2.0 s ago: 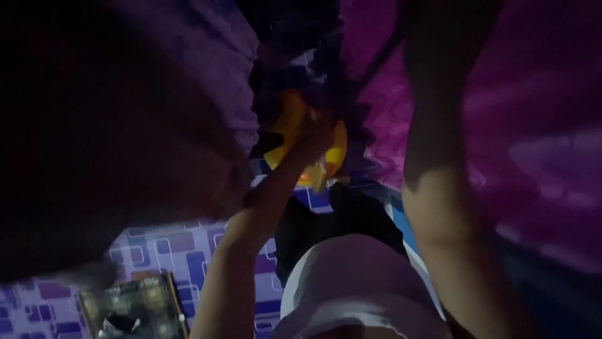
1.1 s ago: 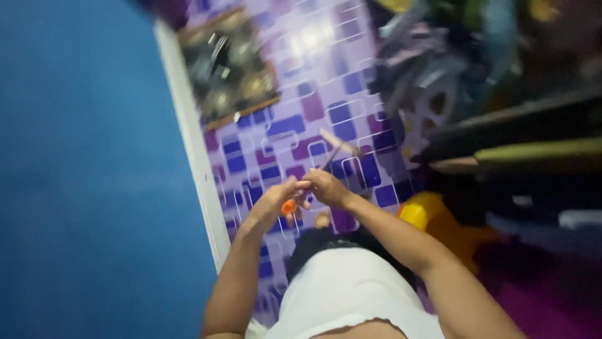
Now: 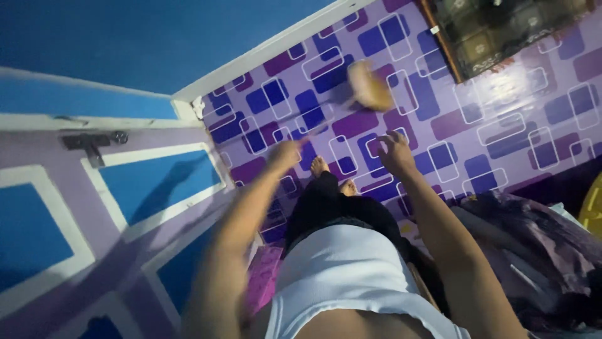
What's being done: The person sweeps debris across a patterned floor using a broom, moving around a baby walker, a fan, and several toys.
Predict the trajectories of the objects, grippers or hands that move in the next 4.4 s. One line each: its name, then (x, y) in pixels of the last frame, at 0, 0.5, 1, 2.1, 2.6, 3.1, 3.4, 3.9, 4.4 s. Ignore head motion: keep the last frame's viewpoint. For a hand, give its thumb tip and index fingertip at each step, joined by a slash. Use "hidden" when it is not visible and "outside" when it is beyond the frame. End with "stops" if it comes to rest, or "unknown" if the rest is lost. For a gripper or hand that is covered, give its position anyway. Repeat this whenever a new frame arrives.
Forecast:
broom with orange-tipped handle: (334, 115) (272, 96) (486, 58) outside outside outside outside outside outside
left hand: (301, 146)/(301, 145) (246, 103)/(242, 106) (446, 51)/(439, 49) outside outside outside outside outside outside
right hand: (380, 147)/(380, 137) (455, 131)/(459, 122) (547, 129)/(551, 124) outside outside outside outside outside outside

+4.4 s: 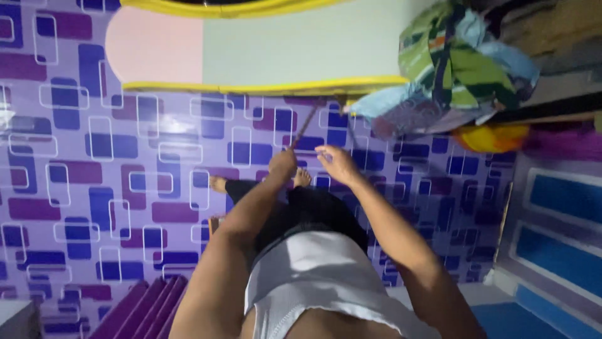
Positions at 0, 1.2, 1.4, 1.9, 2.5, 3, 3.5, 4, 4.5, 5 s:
broom with orange-tipped handle: (304, 127) (132, 163) (44, 169) (174, 187) (93, 185) (95, 182) (95, 178) (97, 194) outside outside
left hand: (290, 154)/(287, 155) (132, 223)/(135, 223) (68, 243)/(71, 242) (149, 219)/(155, 219) (77, 244)/(83, 238) (117, 253)/(115, 246) (142, 229)/(147, 230) (130, 252)/(134, 250) (14, 169)/(29, 174) outside
right hand: (317, 158)/(315, 150) (218, 126)/(217, 120) (187, 121)/(187, 115) (138, 110)/(138, 105) (122, 108)/(121, 103) (136, 116)/(135, 110) (127, 108)/(126, 102) (119, 113)/(117, 107) (46, 55)/(47, 55) outside

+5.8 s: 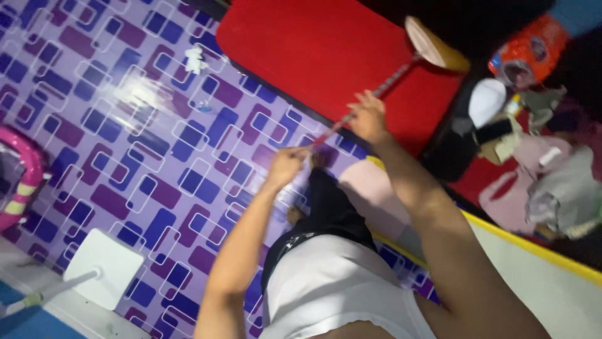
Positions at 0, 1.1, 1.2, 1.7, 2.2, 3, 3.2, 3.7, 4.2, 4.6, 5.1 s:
broom with orange-tipped handle: (372, 96) (198, 5) outside outside outside outside outside (205, 41) (287, 174) (211, 158) (293, 271)
left hand: (304, 154)/(308, 151) outside outside outside outside outside outside (252, 49)/(238, 49) (305, 186)/(308, 188) (251, 176)/(253, 175) (315, 280)/(324, 283)
right hand: (349, 117)/(347, 107) (200, 26)/(199, 39) (156, 30)/(153, 32) outside outside outside outside (202, 82)/(204, 83) (302, 182)/(289, 187) (272, 132)/(263, 129) (228, 144)/(218, 140)

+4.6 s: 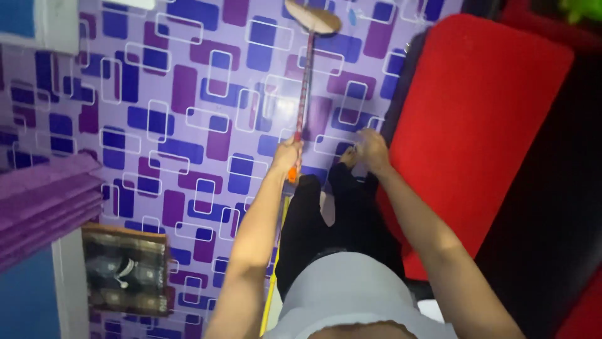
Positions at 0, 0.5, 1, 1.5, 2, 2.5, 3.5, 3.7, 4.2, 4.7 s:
broom with orange-tipped handle: (305, 89) (221, 233) (222, 216) (193, 195) (132, 138) (62, 212) (23, 4) outside outside outside
left hand: (300, 146)/(302, 147) (223, 260)/(224, 271) (231, 276)/(232, 262) (222, 219)/(221, 215) (187, 201)/(179, 196) (110, 209)/(111, 211) (85, 80)/(92, 80) (99, 28)/(109, 27) outside outside
right hand: (356, 146)/(357, 134) (329, 108)/(329, 94) (303, 111)/(300, 100) (265, 85)/(265, 78) (230, 25)/(228, 19) (181, 2)/outside outside outside outside outside

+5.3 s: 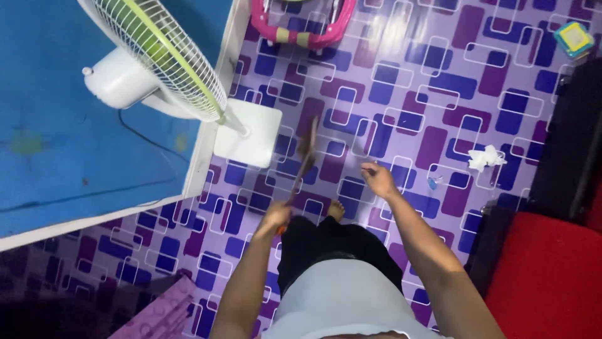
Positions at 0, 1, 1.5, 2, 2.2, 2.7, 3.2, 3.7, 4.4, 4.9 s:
broom with orange-tipped handle: (300, 174) (300, 95) (279, 176) (328, 135) (360, 82) (363, 189) (393, 18) (370, 177) (348, 136) (365, 128)
left hand: (291, 208)/(292, 212) (286, 117)/(284, 124) (255, 209)/(251, 220) (307, 153)/(304, 162) (337, 109)/(333, 118) (342, 162)/(339, 163) (340, 31)/(338, 29) (327, 152)/(330, 151) (298, 114)/(306, 110) (309, 103)/(330, 105)
right hand: (362, 172)/(361, 166) (387, 113)/(393, 89) (424, 106)/(433, 83) (465, 147)/(479, 130) (481, 143)/(499, 129) (483, 154)/(500, 149) (481, 190)/(496, 190) (467, 227)/(474, 227) (463, 223)/(471, 223) (472, 204)/(480, 204)

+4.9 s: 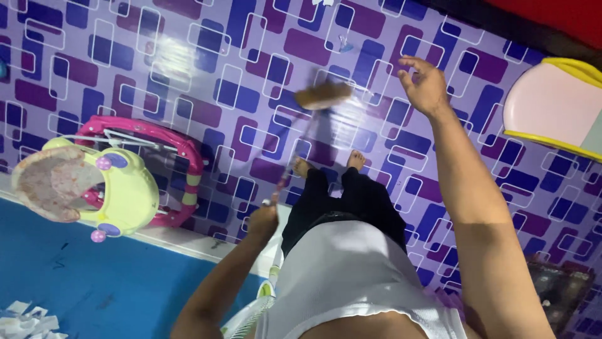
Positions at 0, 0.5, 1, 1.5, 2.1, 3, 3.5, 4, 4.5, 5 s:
broom with orange-tipped handle: (296, 151) (394, 114) (503, 68) (413, 22) (422, 44) (237, 48) (340, 60) (259, 61) outside outside
crumpled white tissue: (324, 2) (324, 2) (324, 2) (324, 2) (324, 2) (324, 2) (324, 2) (324, 2) (324, 2) outside
small blue plastic scrap: (345, 46) (345, 46) (345, 46) (345, 46) (345, 46) (212, 47) (115, 47) (104, 41) (93, 35) (93, 35)
left hand: (272, 210)/(274, 188) (356, 148)/(360, 147) (468, 88)/(464, 92) (383, 60)/(381, 63) (393, 86)/(388, 93) (247, 94)/(246, 102) (316, 108)/(321, 103) (269, 107)/(267, 100) outside outside
right hand: (400, 72)/(400, 61) (467, 55)/(471, 42) outside outside outside outside outside outside outside outside

